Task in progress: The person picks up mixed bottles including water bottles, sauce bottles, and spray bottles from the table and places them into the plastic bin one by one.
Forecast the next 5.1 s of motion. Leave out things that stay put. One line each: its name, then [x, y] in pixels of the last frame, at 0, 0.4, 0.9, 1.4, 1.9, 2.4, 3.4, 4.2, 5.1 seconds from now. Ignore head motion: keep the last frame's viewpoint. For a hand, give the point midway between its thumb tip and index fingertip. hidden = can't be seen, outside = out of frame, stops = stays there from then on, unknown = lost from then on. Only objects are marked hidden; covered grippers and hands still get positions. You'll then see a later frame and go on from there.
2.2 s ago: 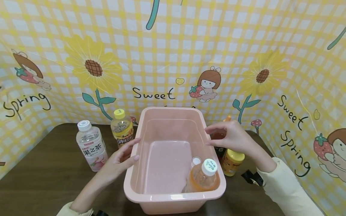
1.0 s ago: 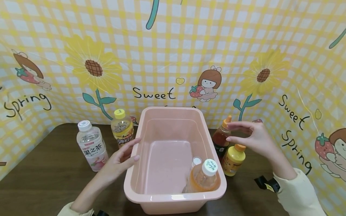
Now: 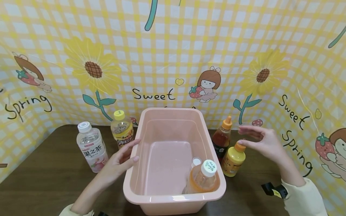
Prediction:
yellow squeeze bottle with orange cap: [234, 160] [234, 160] [234, 160] [234, 160] [234, 160] [234, 160] [234, 160] [237, 156] [240, 149]
right hand: [232, 134] [234, 136] [234, 138] [233, 140] [231, 142] [229, 144] [230, 145] [237, 140] [241, 131]

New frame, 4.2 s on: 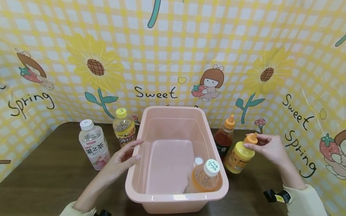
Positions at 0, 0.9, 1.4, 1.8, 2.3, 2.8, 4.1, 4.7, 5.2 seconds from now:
yellow squeeze bottle with orange cap: [240, 155] [243, 149] [244, 145] [246, 141] [246, 135] [244, 129] [233, 119] [223, 117] [218, 119]
right hand: [240, 139] [244, 131] [250, 126] [250, 122] [252, 115] [250, 109] [245, 96] [237, 96] [229, 99]

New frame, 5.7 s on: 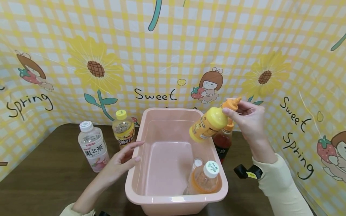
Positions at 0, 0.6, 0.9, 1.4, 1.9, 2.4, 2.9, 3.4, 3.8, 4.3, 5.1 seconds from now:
yellow squeeze bottle with orange cap: [211, 123] [206, 128] [203, 131] [200, 136] [197, 137] [196, 139] [195, 141] [194, 143] [193, 146] [192, 146] [191, 148]
right hand: [219, 105] [210, 111] [205, 114] [200, 119] [196, 122] [193, 124] [191, 126] [188, 130] [187, 132] [186, 134] [187, 136]

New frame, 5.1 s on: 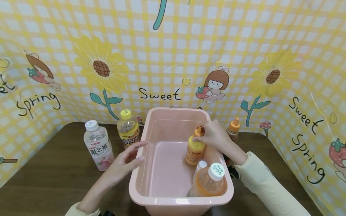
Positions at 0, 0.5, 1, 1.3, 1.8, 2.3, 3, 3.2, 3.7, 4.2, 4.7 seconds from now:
right hand: [191, 137] [188, 139] [187, 139] [188, 137] [193, 127] [206, 114] [224, 107] [228, 107] [230, 111] [226, 118] [226, 121]

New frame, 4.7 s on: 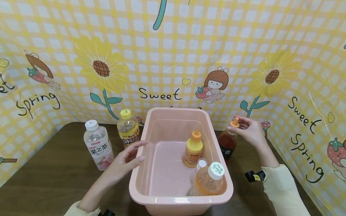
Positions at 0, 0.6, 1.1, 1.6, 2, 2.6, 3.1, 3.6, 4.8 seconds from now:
red sauce bottle with green label: [228, 142] [228, 142] [227, 142] [228, 141] [230, 138] [237, 130] [241, 124] [245, 116] [234, 103]
right hand: [226, 121] [225, 123] [224, 124] [225, 125] [229, 120] [240, 111] [247, 103] [254, 94] [251, 78]

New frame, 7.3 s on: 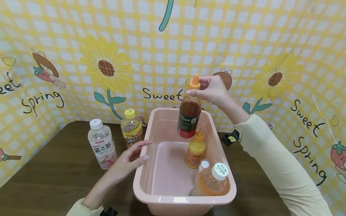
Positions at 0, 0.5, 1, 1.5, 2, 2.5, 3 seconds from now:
red sauce bottle with green label: [190, 113] [184, 119] [185, 122] [183, 128] [183, 132] [183, 135] [183, 137]
right hand: [183, 88] [177, 99] [178, 103] [177, 110] [177, 114] [178, 116] [178, 121]

